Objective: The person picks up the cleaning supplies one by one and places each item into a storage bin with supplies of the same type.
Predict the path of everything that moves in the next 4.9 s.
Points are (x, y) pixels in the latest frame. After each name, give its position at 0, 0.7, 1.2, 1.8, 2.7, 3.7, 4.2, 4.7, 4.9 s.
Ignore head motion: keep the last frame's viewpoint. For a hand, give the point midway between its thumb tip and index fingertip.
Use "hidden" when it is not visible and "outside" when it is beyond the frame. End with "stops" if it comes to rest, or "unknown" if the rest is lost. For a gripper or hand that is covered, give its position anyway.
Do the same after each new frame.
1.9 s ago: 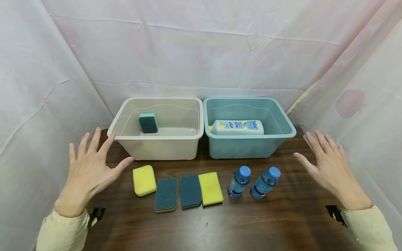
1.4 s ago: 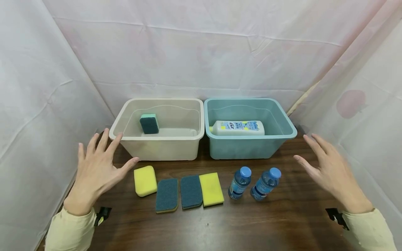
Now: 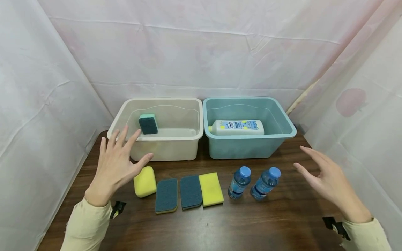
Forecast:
left hand: (143, 143) (152, 141) (159, 141) (171, 142) (184, 140) (198, 139) (206, 138) (215, 138) (216, 137)
right hand: (298, 157) (299, 162) (297, 165) (295, 169) (293, 171) (289, 175) (285, 176) (281, 175) (280, 176)

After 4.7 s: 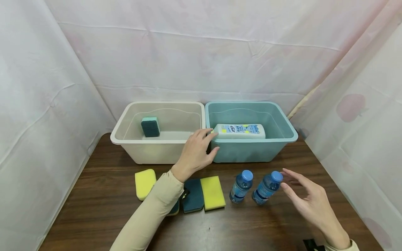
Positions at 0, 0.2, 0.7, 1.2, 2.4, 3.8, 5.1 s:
small blue water bottle: (266, 188) (266, 188) (266, 188) (266, 188) (267, 189) (271, 190) (280, 174)
right hand: (284, 179) (282, 180) (280, 179) (277, 178) (277, 180) (282, 177) (295, 159)

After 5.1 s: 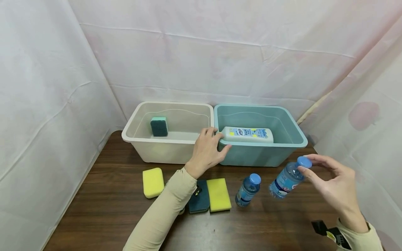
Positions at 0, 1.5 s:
small blue water bottle: (289, 178) (296, 161)
right hand: (305, 164) (316, 142)

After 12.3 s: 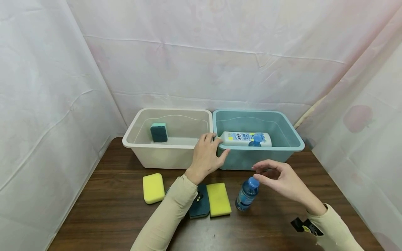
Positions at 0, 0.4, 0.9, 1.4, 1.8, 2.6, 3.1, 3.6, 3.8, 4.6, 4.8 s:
small blue water bottle: (247, 194) (247, 194) (247, 194) (247, 194) (247, 194) (247, 193) (244, 193) (243, 191) (244, 189) (246, 183) (248, 180)
right hand: (255, 173) (253, 178) (252, 181) (251, 184) (249, 184) (249, 185) (246, 184) (245, 180) (245, 180) (249, 172) (250, 168)

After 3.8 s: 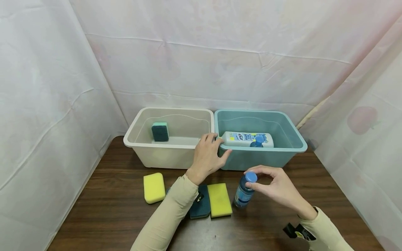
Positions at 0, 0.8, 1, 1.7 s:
small blue water bottle: (245, 190) (247, 185) (249, 182) (250, 174)
right hand: (246, 181) (251, 173) (252, 170) (254, 160)

